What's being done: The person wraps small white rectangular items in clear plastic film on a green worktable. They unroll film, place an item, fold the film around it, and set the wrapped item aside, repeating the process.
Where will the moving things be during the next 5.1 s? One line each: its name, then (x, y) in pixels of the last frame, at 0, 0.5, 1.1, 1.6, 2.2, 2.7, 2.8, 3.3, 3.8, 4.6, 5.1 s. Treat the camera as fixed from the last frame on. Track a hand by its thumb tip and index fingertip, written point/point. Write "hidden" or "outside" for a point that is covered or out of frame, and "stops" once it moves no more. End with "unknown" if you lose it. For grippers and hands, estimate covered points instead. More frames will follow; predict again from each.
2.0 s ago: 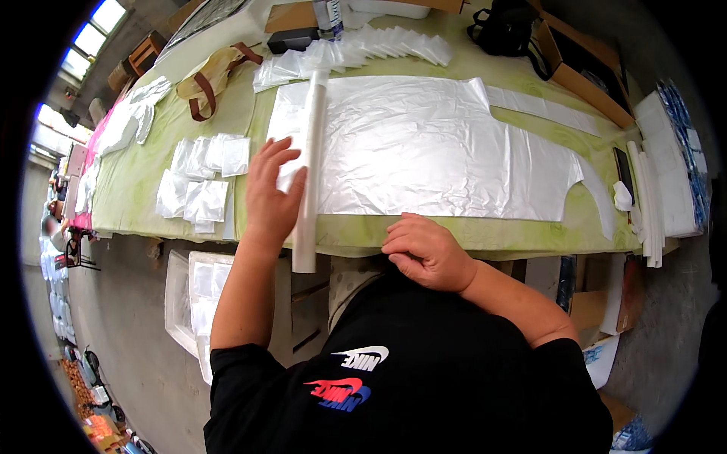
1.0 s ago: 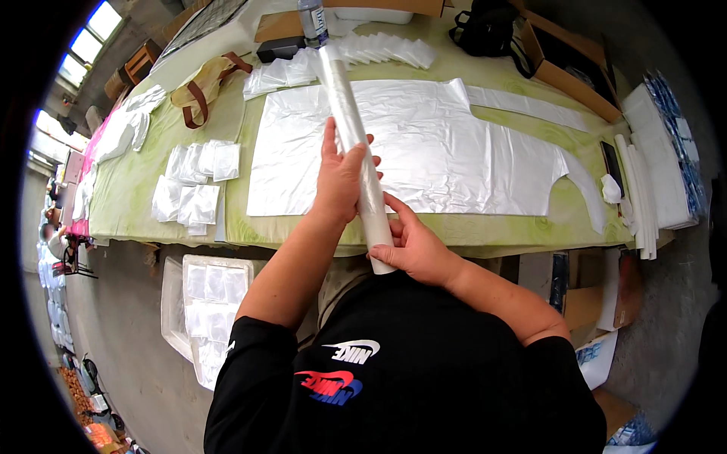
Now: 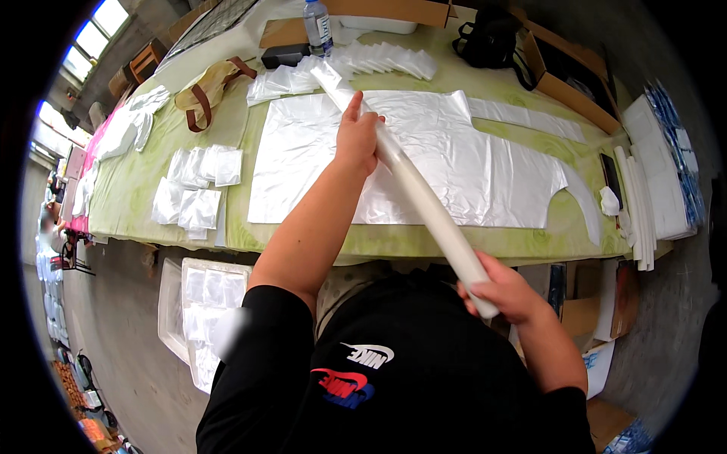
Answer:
long white rolling tube: (429, 209) (452, 179) (464, 138) (470, 151) stops
white plastic apron: (352, 111) (371, 157) (392, 198) (388, 222) (398, 240) (396, 188) (395, 188) (394, 194) (405, 242) (398, 198) (404, 200)
left hand: (375, 118)/(358, 97) (383, 165)/(379, 148) (400, 242)/(408, 231) (391, 196)/(394, 159) (372, 238)/(388, 207) (383, 212)/(372, 212) (383, 211)/(373, 205) (406, 228)/(394, 176) (379, 248)/(403, 222) (386, 215)/(375, 215) (397, 228)/(400, 188)
right hand: (471, 289)/(457, 257) (488, 267)/(496, 223) (496, 200)/(500, 164) (417, 265)/(393, 237) (407, 242)/(399, 233) (397, 183)/(411, 196) (395, 183)/(409, 195) (402, 205)/(407, 189) (432, 254)/(423, 231) (418, 208)/(426, 216) (409, 212)/(414, 181)

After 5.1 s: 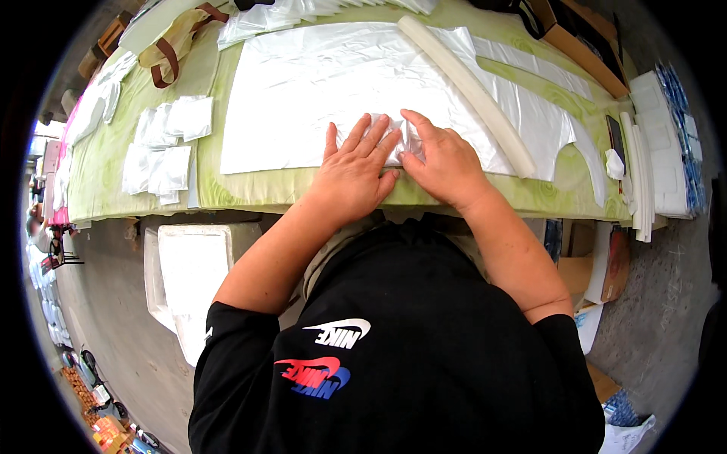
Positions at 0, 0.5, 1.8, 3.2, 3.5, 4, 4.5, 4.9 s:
white plastic apron: (398, 141) (384, 144) (405, 163) (399, 156) (391, 158) (394, 210) (400, 214) (396, 222)
left hand: (389, 173)/(392, 128) (380, 171)/(345, 114) (386, 162)/(383, 131) (383, 166)/(382, 130) (365, 215)/(361, 192) (376, 208)/(384, 196) (377, 209)/(386, 199) (380, 207)/(385, 191)
right hand: (404, 154)/(409, 119) (397, 159)/(407, 114) (402, 158)/(398, 137) (401, 146)/(398, 126) (399, 156)/(396, 134) (400, 184)/(396, 164) (413, 186)/(411, 168) (407, 196)/(402, 178)

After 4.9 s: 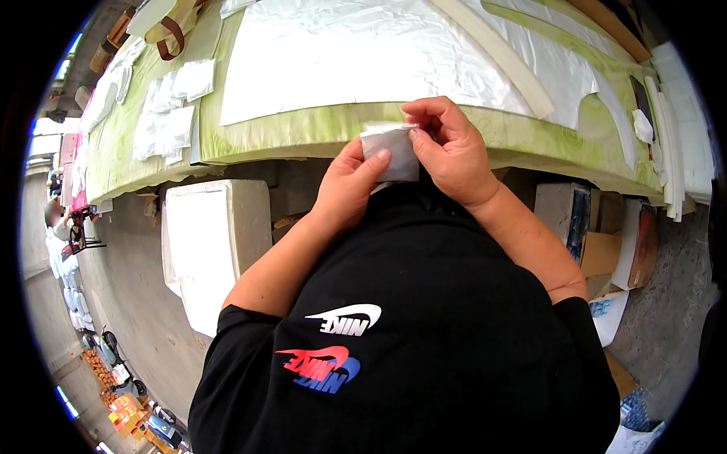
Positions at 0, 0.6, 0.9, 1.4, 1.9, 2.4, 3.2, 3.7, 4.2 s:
long white rolling tube: (494, 44) (494, 44) (494, 44) (477, 31) (473, 53) (463, 57) (467, 59) (472, 53) (472, 53)
white plastic apron: (391, 151) (186, 121) (189, 118) (180, 125) stops
white plastic apron: (403, 45) (403, 45) (403, 45) (403, 45) (403, 45) (403, 45) (403, 45) (422, 60) (423, 55)
left hand: (383, 149)/(391, 134) (183, 110)/(170, 106) (200, 117)/(191, 104) (208, 123)/(191, 102) (463, 102)/(479, 66) (458, 96)/(452, 54) (461, 90)/(463, 49) (539, 108)/(531, 94) (548, 94)/(530, 84)
right hand: (411, 135)/(404, 114) (411, 138)/(401, 123) (410, 144)/(400, 133) (523, 114)/(530, 79) (497, 139)/(515, 112) (526, 24)/(532, 11) (543, 117)/(548, 102) (582, 112)/(583, 102) (578, 81)/(589, 70)

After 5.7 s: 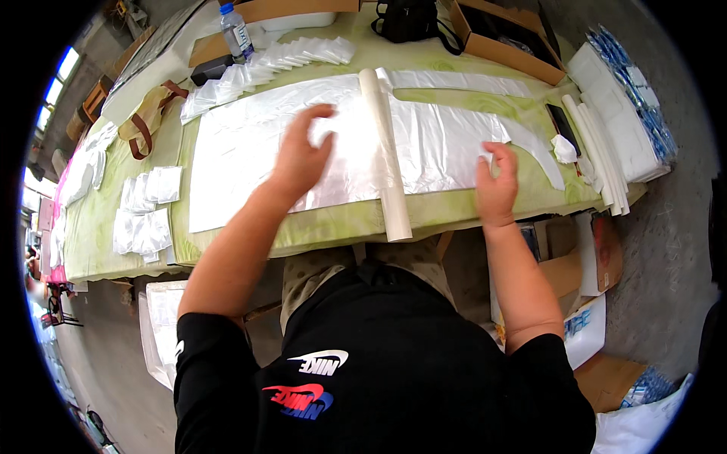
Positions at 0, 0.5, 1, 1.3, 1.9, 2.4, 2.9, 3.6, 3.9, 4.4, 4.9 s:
long white rolling tube: (385, 150) (380, 149) (350, 155) (329, 157) (329, 156) (330, 159) (330, 158) (322, 161) (296, 160) (249, 165) (202, 180)
white plastic apron: (352, 148) (345, 131) (340, 129) (341, 137) (338, 135) (341, 133) (344, 132) (323, 136) (299, 138) (255, 142) (207, 153)
left hand: (329, 137)/(326, 112) (364, 162)/(372, 123) (361, 164)/(363, 147) (333, 170)/(332, 152) (334, 166)/(332, 151) (333, 162)/(333, 149) (330, 161)/(330, 150) (306, 160)/(316, 149) (284, 162)/(294, 146) (284, 180)/(276, 147) (233, 171)/(202, 146)
right hand: (482, 161)/(488, 146) (383, 201)/(380, 181) (392, 174)/(387, 151) (359, 122)/(364, 100) (414, 113)/(426, 84) (384, 114)/(396, 86) (407, 115)/(425, 92) (316, 197)/(309, 186) (284, 217)/(278, 212) (333, 208)/(330, 201) (331, 206)/(330, 203)

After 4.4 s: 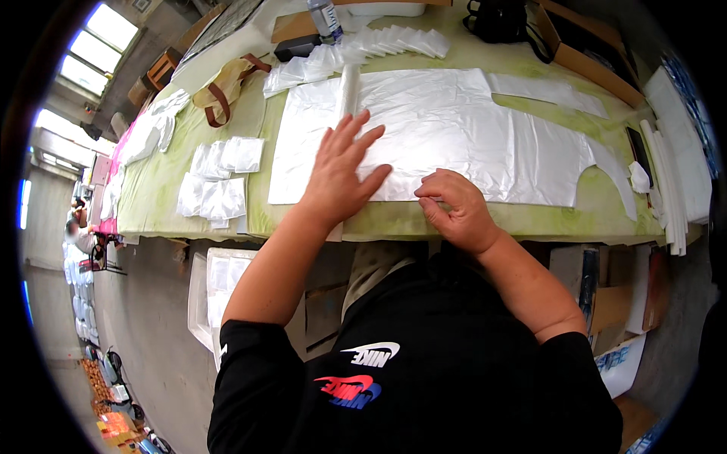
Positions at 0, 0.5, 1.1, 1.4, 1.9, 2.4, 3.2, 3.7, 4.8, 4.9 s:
long white rolling tube: (342, 148) (283, 156) (360, 140) (402, 151) (460, 200) (449, 145) (501, 135) stops
white plastic apron: (343, 125) (288, 129) (353, 104) (392, 112) (370, 94) (391, 171) (420, 185) (424, 199) (421, 155) (418, 159)
left hand: (377, 168)/(371, 134) (317, 150)/(285, 122) (352, 124)/(341, 101) (410, 137)/(374, 102) (391, 98)/(371, 85) (407, 148)/(407, 133) (421, 225)/(434, 213) (443, 168)/(429, 124) (410, 182)/(399, 152) (410, 184)/(398, 147)
right hand: (425, 203)/(423, 195) (422, 201)/(421, 197) (404, 221)/(411, 173) (411, 231)/(430, 179) (507, 289)/(494, 249) (508, 215)/(506, 180) (450, 232)/(435, 196) (442, 237)/(430, 221) (433, 166)/(439, 169) (432, 168)/(437, 167)

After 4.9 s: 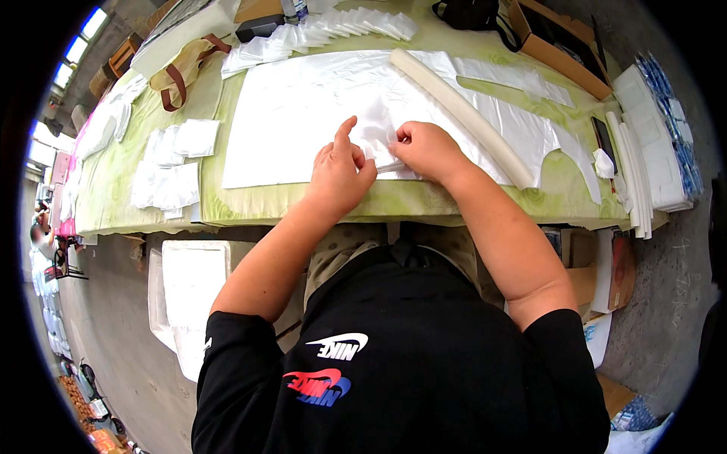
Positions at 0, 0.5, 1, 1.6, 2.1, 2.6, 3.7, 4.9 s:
white plastic apron: (378, 138) (389, 160) (413, 202) (410, 162) (411, 168) (377, 227) (196, 174) (207, 182)
left hand: (370, 163)/(358, 126) (394, 197)/(392, 144) (380, 209)/(400, 184) (379, 180)/(373, 155) (405, 200)/(403, 155) (384, 219)/(392, 216) (208, 182)/(207, 164) (508, 176)/(510, 159)
right hand: (394, 147)/(398, 147) (401, 174)/(403, 156) (435, 208)/(422, 191) (419, 169)/(425, 144) (418, 172)/(413, 138) (398, 213)/(396, 183) (425, 197)/(423, 188) (489, 212)/(488, 194)

